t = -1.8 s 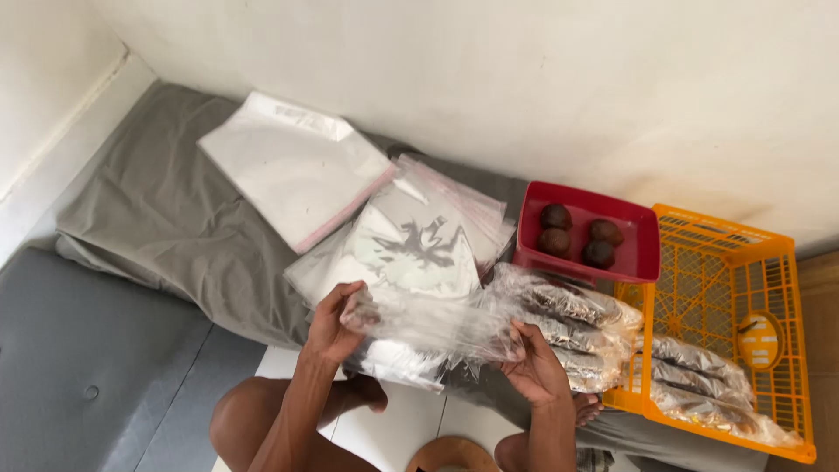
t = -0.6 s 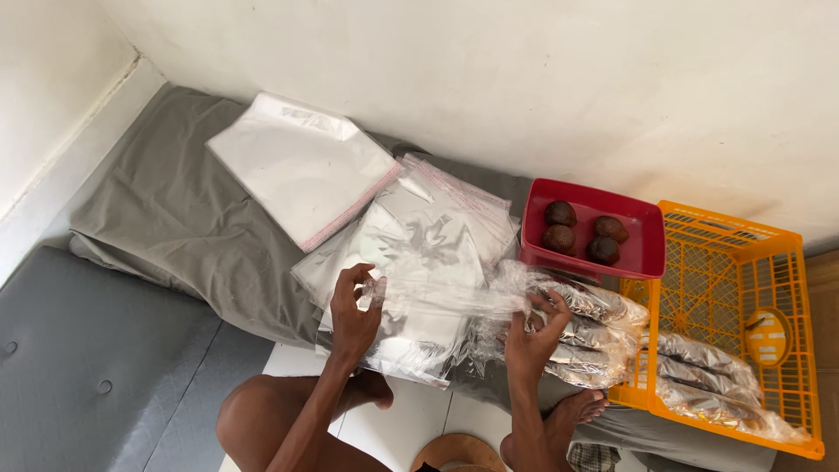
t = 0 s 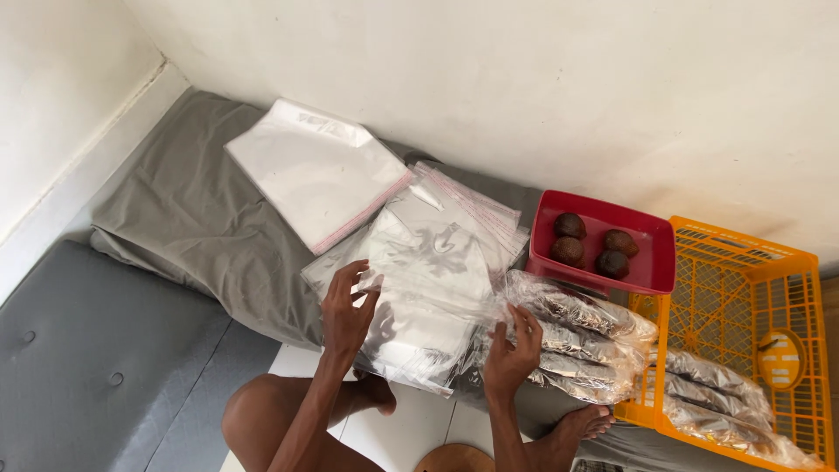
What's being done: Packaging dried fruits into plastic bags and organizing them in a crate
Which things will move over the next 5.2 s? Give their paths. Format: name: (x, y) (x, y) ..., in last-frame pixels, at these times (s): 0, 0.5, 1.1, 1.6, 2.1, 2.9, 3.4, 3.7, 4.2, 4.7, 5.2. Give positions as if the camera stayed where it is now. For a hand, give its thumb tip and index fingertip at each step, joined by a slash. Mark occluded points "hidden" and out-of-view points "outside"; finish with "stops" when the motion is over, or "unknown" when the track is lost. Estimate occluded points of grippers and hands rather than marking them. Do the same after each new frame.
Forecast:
clear plastic bag: (435, 295) (446, 291) (433, 320) (432, 332) (448, 331) (474, 324) (455, 303) (472, 313) (448, 302) (444, 288) (440, 289)
left hand: (379, 282)/(368, 269) (389, 287)/(384, 274) (368, 284)/(371, 279) (353, 282)/(356, 313) (393, 290)/(378, 284) (354, 265)/(347, 238) (397, 293)/(387, 251) (421, 311)/(413, 286) (388, 297)/(384, 276) (381, 288)/(369, 268) (384, 284)/(375, 272)
right hand: (501, 321)/(511, 306) (515, 310)/(525, 295) (512, 332)/(499, 324) (518, 315)/(507, 334) (504, 328)/(529, 332) (512, 336)/(527, 324) (498, 329)/(504, 319) (531, 321)/(542, 317) (510, 327)/(539, 318) (509, 318)/(531, 301) (501, 312)/(515, 295)

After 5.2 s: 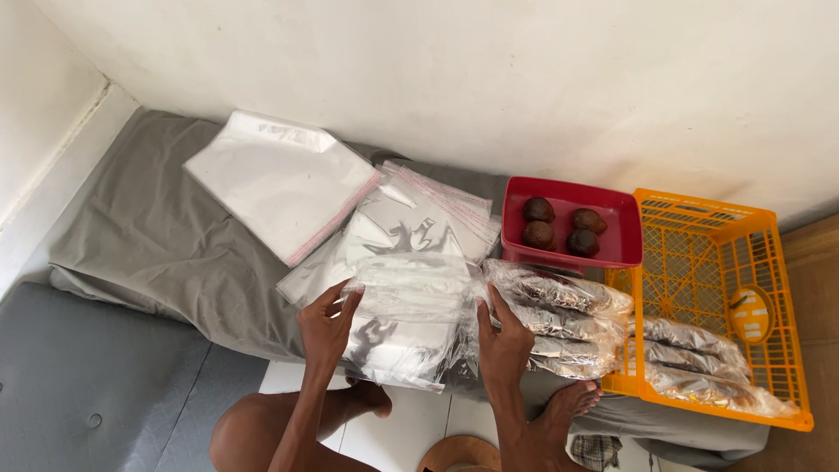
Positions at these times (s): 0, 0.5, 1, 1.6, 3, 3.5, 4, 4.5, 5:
clear plastic bag: (417, 288) (412, 312) (417, 320) (431, 330) (441, 313) (440, 313) (395, 288) (392, 219) (415, 213)
left hand: (360, 291)/(350, 280) (359, 295)/(367, 291) (353, 294)/(361, 303) (378, 311)/(372, 329) (378, 298)/(358, 279) (373, 308)/(371, 274) (347, 297)/(310, 239) (331, 268)/(310, 239) (352, 265)/(327, 224)
right hand: (480, 304)/(492, 285) (478, 306)/(469, 298) (496, 317)/(486, 316) (503, 309)/(500, 338) (531, 297)/(525, 305) (511, 292)/(533, 274) (454, 318)/(461, 269) (474, 228)/(460, 193) (504, 227)/(509, 198)

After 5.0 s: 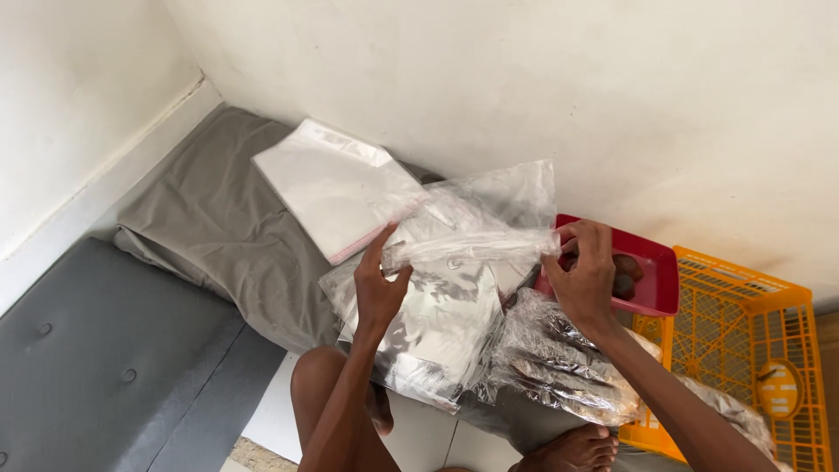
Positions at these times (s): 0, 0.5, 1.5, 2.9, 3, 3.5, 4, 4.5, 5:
clear plastic bag: (472, 229) (479, 232) (487, 271) (485, 265) (486, 262) (470, 248) (456, 213) (465, 230) (467, 226)
round brown fruit: (578, 271) (578, 271) (578, 271) (578, 271) (578, 271) (578, 271) (578, 271) (583, 257) (588, 241)
left hand: (406, 268)/(393, 226) (411, 247)/(398, 225) (405, 252)/(408, 262) (431, 276)/(420, 261) (430, 271)/(423, 261) (432, 289)/(428, 243) (416, 248)/(402, 217) (446, 263)/(420, 227) (441, 269)/(418, 223)
right hand: (551, 257)/(561, 230) (543, 255)/(556, 237) (567, 265)/(552, 265) (548, 265)/(536, 255) (544, 269)/(537, 241) (530, 259)/(508, 222) (579, 234)/(582, 220) (556, 270)/(585, 254) (573, 250)/(613, 240)

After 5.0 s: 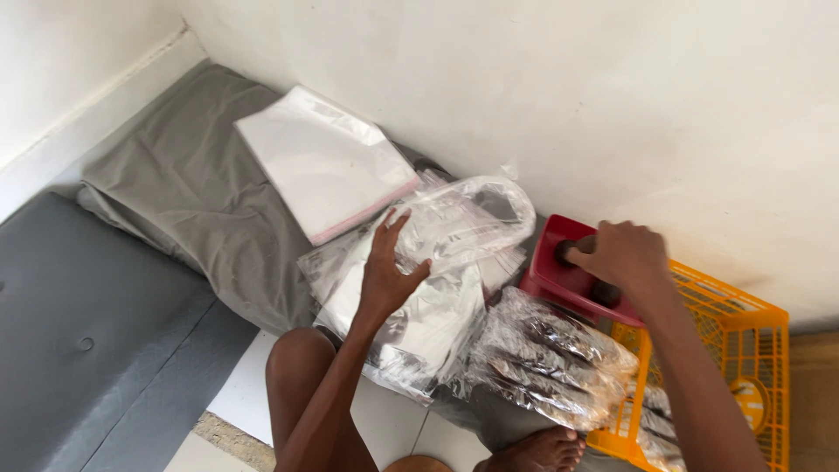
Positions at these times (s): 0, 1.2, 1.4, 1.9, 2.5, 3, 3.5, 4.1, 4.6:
clear plastic bag: (461, 220) (512, 250) (502, 255) (470, 243) (437, 209) (454, 214) (455, 227) (439, 263) (436, 288)
round brown fruit: (583, 248) (460, 258) (448, 259) (426, 255) (396, 229) (411, 234) (417, 242) (409, 263) (414, 287)
round dark brown fruit: (565, 252) (565, 252) (565, 252) (565, 252) (565, 252) (569, 251) (497, 223) (431, 257) (431, 296)
left hand: (430, 264)/(410, 212) (462, 287)/(450, 228) (453, 285)/(441, 226) (427, 275)/(414, 211) (406, 247)/(369, 194) (423, 254)/(390, 196) (428, 263)/(399, 202) (419, 284)/(401, 223) (417, 309)/(414, 258)
right hand: (566, 255)/(607, 248) (465, 275)/(455, 247) (446, 276)/(454, 251) (450, 262)/(441, 249) (589, 253)/(585, 232) (563, 270)/(576, 238) (493, 246)/(497, 207) (429, 272)/(433, 247) (422, 299)/(440, 289)

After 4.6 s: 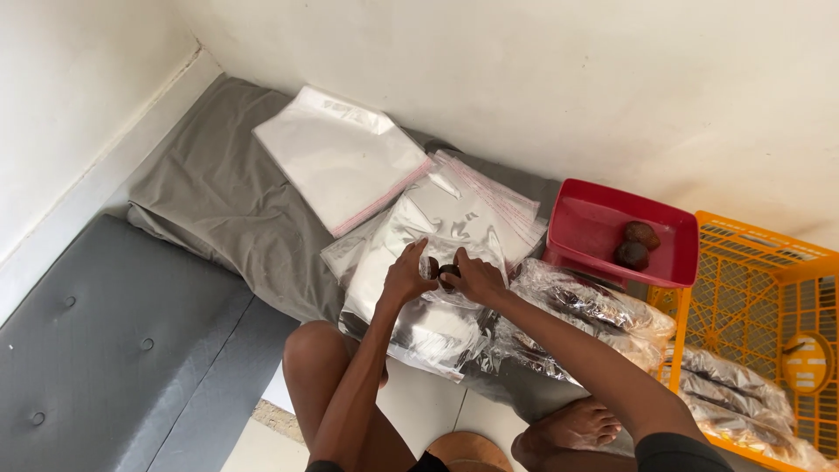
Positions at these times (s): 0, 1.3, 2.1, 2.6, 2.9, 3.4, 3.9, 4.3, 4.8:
round blackish fruit: (632, 256) (629, 252) (489, 264) (460, 284) stops
reddish brown fruit: (641, 235) (641, 235) (641, 235) (641, 235) (641, 235) (641, 235) (634, 232) (632, 230) (533, 213)
left hand: (436, 288)/(428, 239) (418, 286)/(422, 262) (417, 292)/(423, 265) (415, 293)/(426, 259) (417, 293)/(428, 256) (415, 287)/(419, 259) (409, 293)/(411, 277) stops
right hand: (439, 278)/(457, 266) (617, 262)/(647, 246) (490, 283)/(489, 253) (476, 294)/(462, 274) (474, 294)/(458, 278) (499, 254)/(479, 242) (630, 238)/(635, 205) (627, 247)/(640, 216) (531, 233)/(528, 192)

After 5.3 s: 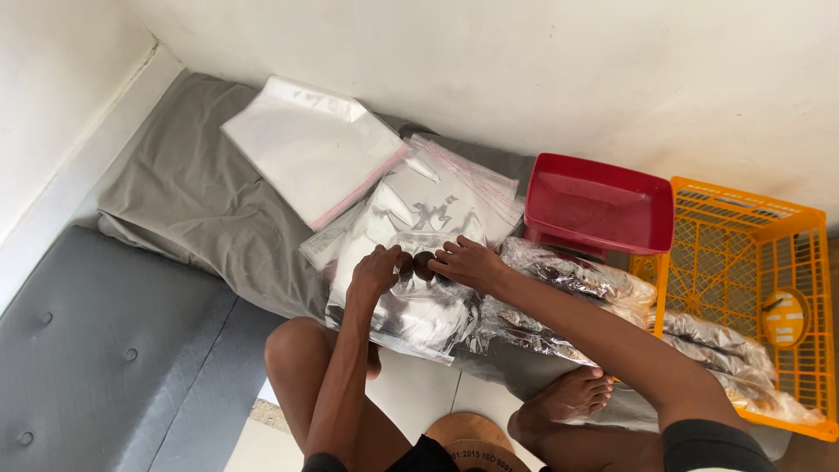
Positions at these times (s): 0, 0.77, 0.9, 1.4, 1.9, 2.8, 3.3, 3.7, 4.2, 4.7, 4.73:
clear plastic bag: (433, 264) (436, 263) (434, 260) (409, 245) (408, 268) (413, 258) (423, 265) (426, 265) (423, 262) stops
round brown fruit: (404, 264) (409, 266) (406, 264) (385, 235) (382, 253) (376, 256) (394, 264) (399, 265) (388, 267) stops
round dark brown fruit: (423, 265) (423, 265) (423, 265) (405, 243) (402, 266) (400, 256) (415, 272) (418, 271) (414, 271) stops
round blackish fruit: (446, 270) (446, 270) (446, 270) (425, 255) (422, 280) (425, 258) (435, 283) (439, 282) (437, 274) stops
reddish brown fruit: (486, 223) (467, 251) (464, 255) (442, 238) (439, 265) (448, 257) (455, 273) (453, 270) (459, 276) stops
left hand: (396, 279)/(398, 268) (411, 269)/(385, 254) (407, 275)/(386, 270) (370, 232)/(358, 236) (368, 240)/(361, 236) (340, 244)/(341, 238) (376, 246)/(366, 247) (382, 254)/(377, 248) (347, 246)/(340, 242) (348, 236)/(348, 240) (350, 236)/(349, 240)
right hand: (449, 268)/(438, 263) (470, 250)/(467, 238) (480, 254)/(477, 232) (458, 231)/(467, 237) (458, 262)/(457, 260) (488, 258)/(490, 250) (471, 256)/(478, 260) (467, 265)/(472, 254) (498, 258)/(504, 256) (493, 253)/(500, 252) (493, 254)/(500, 254)

